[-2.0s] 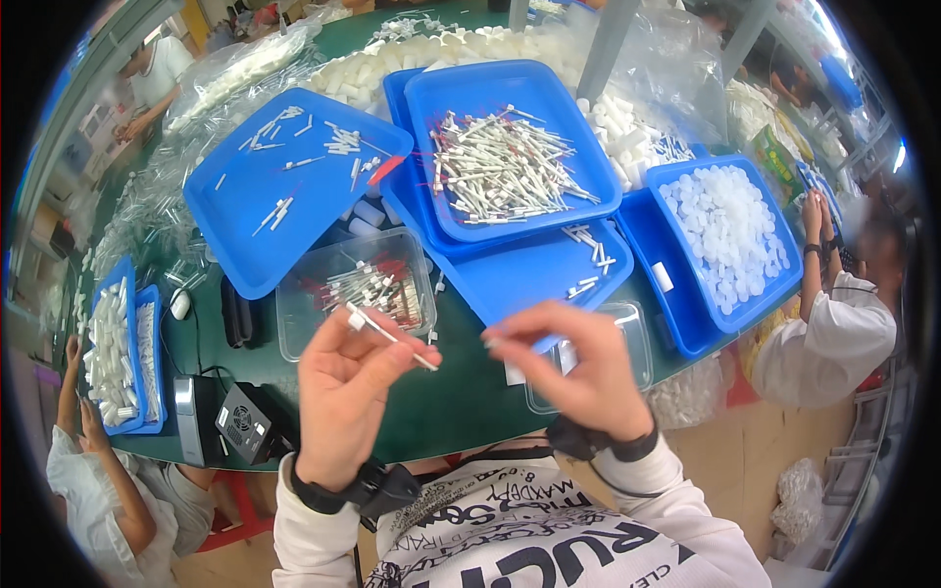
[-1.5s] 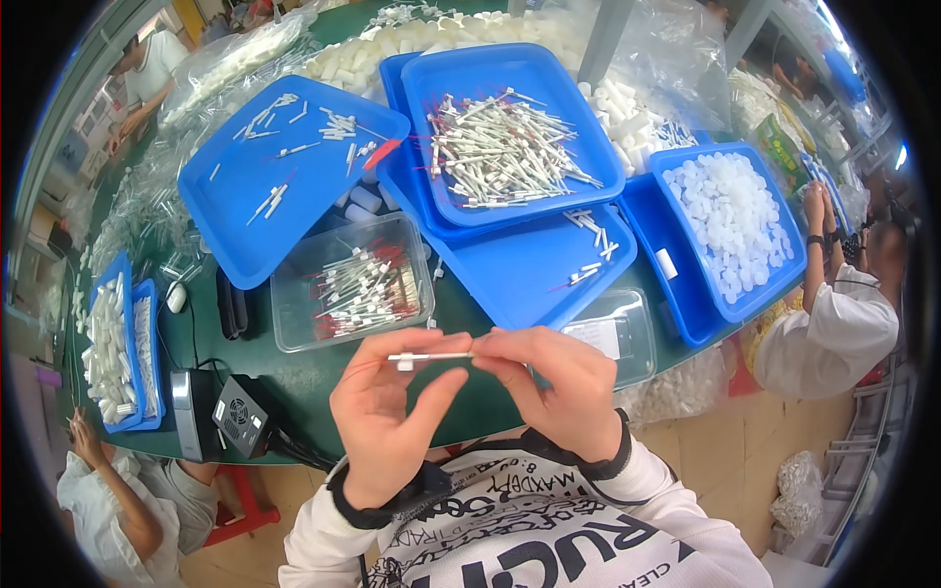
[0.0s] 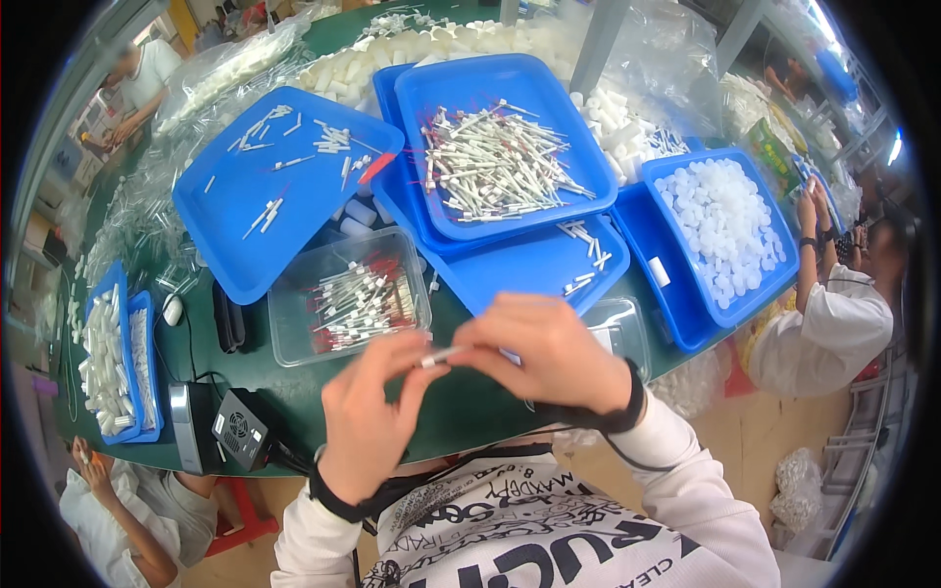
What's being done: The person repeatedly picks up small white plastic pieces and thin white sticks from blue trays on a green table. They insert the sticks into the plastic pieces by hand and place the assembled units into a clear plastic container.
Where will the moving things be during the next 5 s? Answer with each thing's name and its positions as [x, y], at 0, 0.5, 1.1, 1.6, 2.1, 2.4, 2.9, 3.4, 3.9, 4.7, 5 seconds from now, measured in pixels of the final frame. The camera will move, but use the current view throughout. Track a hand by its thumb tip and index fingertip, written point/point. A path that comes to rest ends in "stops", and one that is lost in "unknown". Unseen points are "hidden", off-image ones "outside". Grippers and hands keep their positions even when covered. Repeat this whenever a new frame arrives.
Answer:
white stick with cap and red wire: hidden hidden [339, 290] [414, 345] [429, 353] [419, 348] [474, 396] [456, 401] [447, 402] hidden hidden
small white plastic sleeve: hidden hidden hidden hidden hidden [587, 234] [514, 380] [484, 392] [460, 397] hidden hidden
left hand: [434, 369]/[417, 339] [356, 303]/[351, 287] [325, 281]/[328, 280] [406, 365]/[422, 343] [416, 361]/[434, 350] [406, 368]/[416, 354] [439, 411]/[439, 393] [432, 409]/[436, 376] [424, 413]/[438, 347] [362, 293]/[359, 280] [358, 296]/[359, 288]
right hand: [467, 360]/[474, 339] [560, 161]/[573, 151] [581, 245]/[592, 240] [584, 244]/[590, 237] [566, 234]/[574, 227] [598, 244]/[603, 237] [519, 383]/[493, 368] [504, 395]/[496, 381] [479, 405]/[476, 389] [504, 151]/[506, 140] [584, 176]/[583, 167]

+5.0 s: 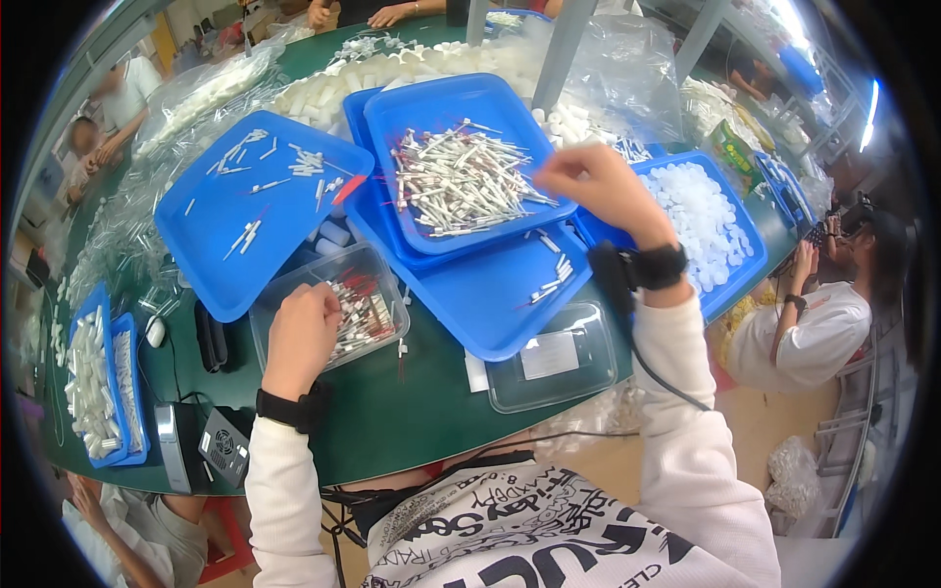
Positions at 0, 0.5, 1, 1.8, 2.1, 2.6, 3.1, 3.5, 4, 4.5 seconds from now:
white stick with cap and red wire: hidden hidden [360, 378] [384, 396] [381, 399] [390, 416] [399, 413] [420, 403] [420, 414] [413, 369]
small white plastic sleeve: hidden hidden [491, 319] [441, 390] [444, 396] [453, 403] [451, 402] [447, 388] [433, 409] [425, 368]
left hand: [331, 316]/[332, 308] [325, 308]/[319, 304] [354, 370]/[345, 342] [383, 396]/[365, 385] [384, 394]/[365, 384] [391, 412]/[364, 405] [404, 410]/[381, 400] [397, 415]/[411, 394] [414, 422]/[420, 398] [412, 390]/[402, 345]
right hand: [540, 187]/[540, 179] [559, 259]/[556, 252] [499, 334]/[486, 315] [450, 391]/[435, 372] [449, 399]/[429, 385] [463, 397]/[434, 390] [453, 414]/[435, 396] [462, 390]/[462, 376] [452, 408]/[451, 398] [441, 370]/[427, 348]

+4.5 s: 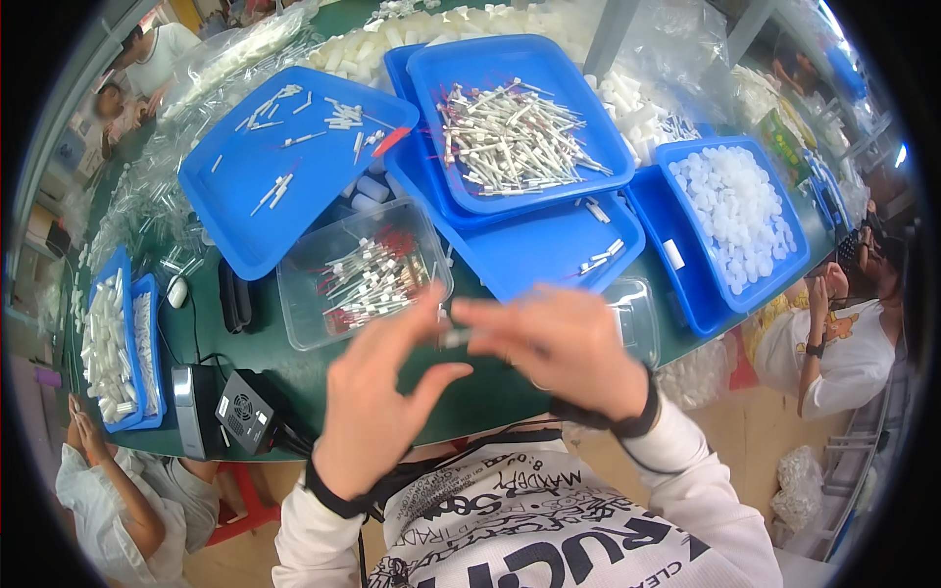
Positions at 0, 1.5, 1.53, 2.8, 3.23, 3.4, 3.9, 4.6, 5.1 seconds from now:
white stick with cap and red wire: hidden [335, 272] [334, 272] [383, 499] [396, 493] [409, 494] [425, 507] [426, 500] [427, 369]
small white plastic sleeve: hidden [596, 211] [596, 212] [440, 503] [447, 489] [437, 494] [441, 514] [442, 505] [444, 366]
left hand: [451, 360]/[443, 311] [339, 274]/[328, 263] [337, 275]/[326, 262] [367, 495]/[357, 479] [388, 497]/[372, 488] [404, 486]/[402, 479] [409, 493]/[422, 483] [418, 492]/[416, 486] [416, 391]/[403, 362]
right hand: [485, 340]/[472, 315] [605, 227]/[608, 216] [607, 228]/[608, 215] [446, 512]/[417, 491] [451, 498]/[432, 477] [444, 490]/[430, 485] [450, 513]/[452, 515] [452, 518]/[444, 505] [479, 360]/[482, 358]

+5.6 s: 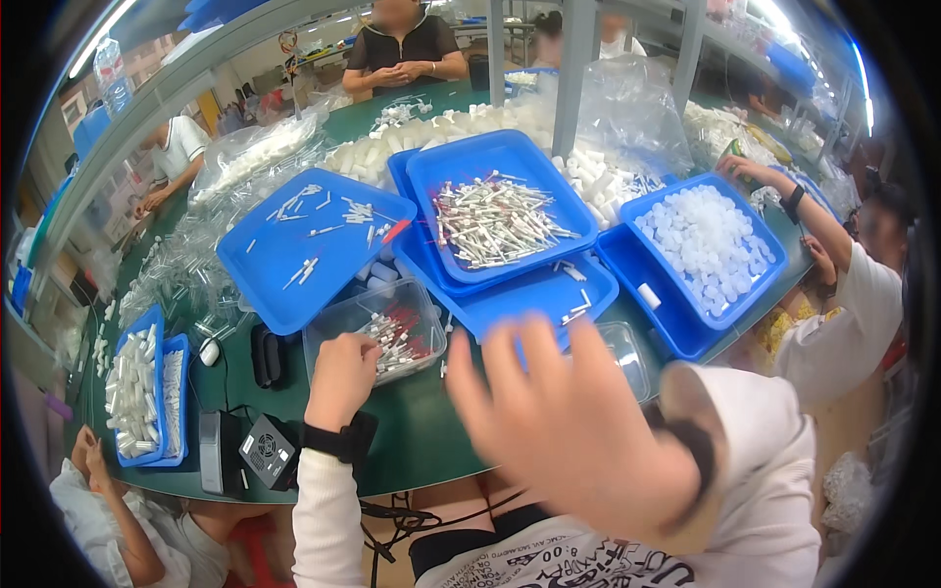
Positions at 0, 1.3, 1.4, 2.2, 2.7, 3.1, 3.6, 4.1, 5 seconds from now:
white stick with cap and red wire: hidden [379, 313] [386, 363] [421, 410] [436, 417] [458, 403] [469, 428] [467, 432] hidden
small white plastic sleeve: hidden [581, 267] [580, 272] [476, 416] [480, 414] [476, 401] [483, 428] [480, 431] hidden
left hand: [375, 352]/[374, 348] [377, 339]/[377, 323] [386, 366]/[393, 354] [441, 422]/[430, 403] [439, 417]/[463, 399] [451, 419]/[446, 371] [448, 432]/[454, 417] [444, 437]/[456, 426] [377, 346]/[372, 342]
right hand: [505, 385]/[494, 341] [590, 274]/[599, 270] [588, 285]/[596, 280] [482, 425]/[466, 406] [480, 425]/[480, 405] [480, 406]/[483, 396] [492, 430]/[491, 419] [488, 437]/[487, 429] [564, 225]/[572, 222]

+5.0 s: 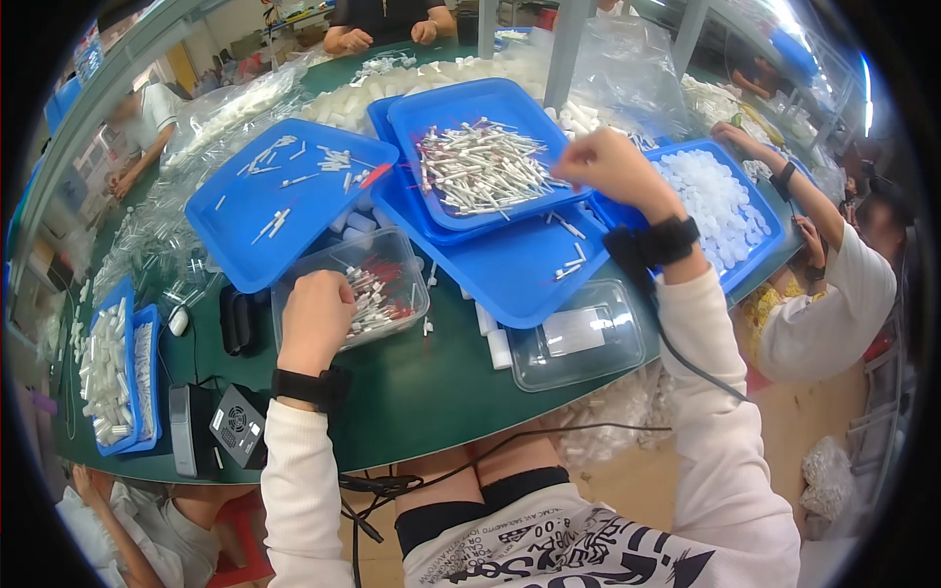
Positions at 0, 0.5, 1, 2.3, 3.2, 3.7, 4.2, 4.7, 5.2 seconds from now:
white stick with cap and red wire: hidden [334, 306] [426, 400] [463, 417] hidden hidden hidden hidden hidden
small white plastic sleeve: hidden [571, 222] [482, 368] [476, 415] hidden hidden hidden hidden hidden
white stick with cap and red wire: hidden hidden hidden hidden hidden [352, 335] [458, 405] [464, 397] [463, 390]
left hand: [350, 307]/[344, 303] [332, 299]/[335, 294] [407, 417]/[428, 395] [435, 425]/[445, 409] [362, 328]/[357, 316] [337, 316]/[342, 319] [433, 418]/[448, 395] [445, 409]/[449, 383] [441, 402]/[436, 379]
right hand: [555, 175]/[563, 173] [586, 229]/[586, 221] [488, 376]/[475, 354] [472, 422]/[479, 404] [510, 146]/[506, 128] [575, 226]/[579, 222] [491, 405]/[472, 388] [491, 397]/[481, 383] [491, 384]/[495, 375]

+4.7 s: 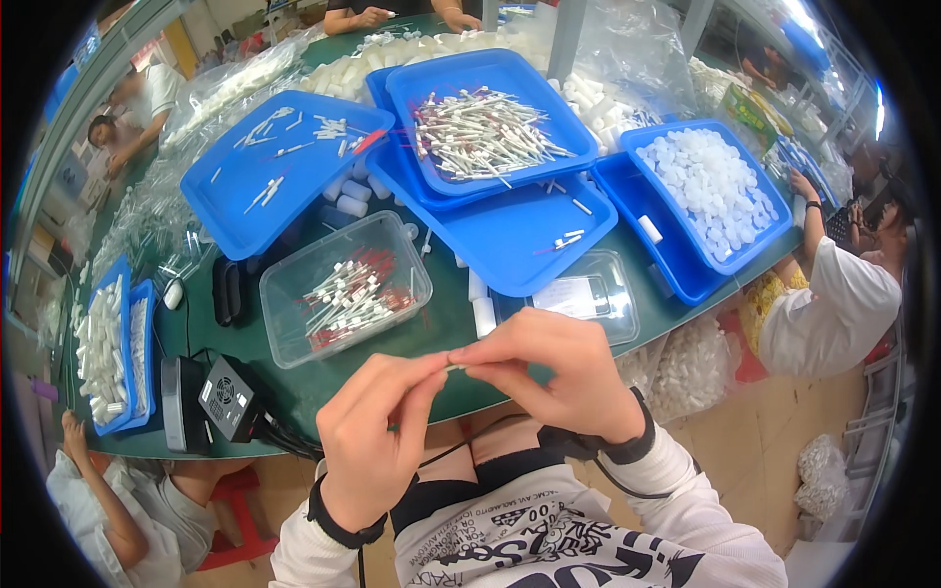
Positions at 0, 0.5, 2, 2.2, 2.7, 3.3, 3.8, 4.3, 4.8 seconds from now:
white stick with cap and red wire: hidden hidden hidden hidden [342, 288] [382, 356] [403, 376] [449, 407] [459, 424]
small white plastic sleeve: hidden hidden hidden [585, 177] [530, 280] [455, 358] [478, 378] [469, 406] [482, 416]
left hand: [429, 380]/[433, 352] [426, 373]/[420, 348] [346, 306]/[350, 286] [342, 294]/[340, 277] [338, 298]/[341, 285] [318, 347]/[316, 333] [334, 368]/[331, 358] [435, 414]/[423, 399] [436, 425]/[438, 416]
right hand: [478, 369]/[466, 352] [479, 355]/[482, 345] [582, 204]/[579, 196] [591, 198]/[593, 192] [538, 288]/[538, 270] [464, 369]/[449, 340] [485, 383]/[464, 364] [499, 412]/[482, 390] [495, 419]/[485, 405]

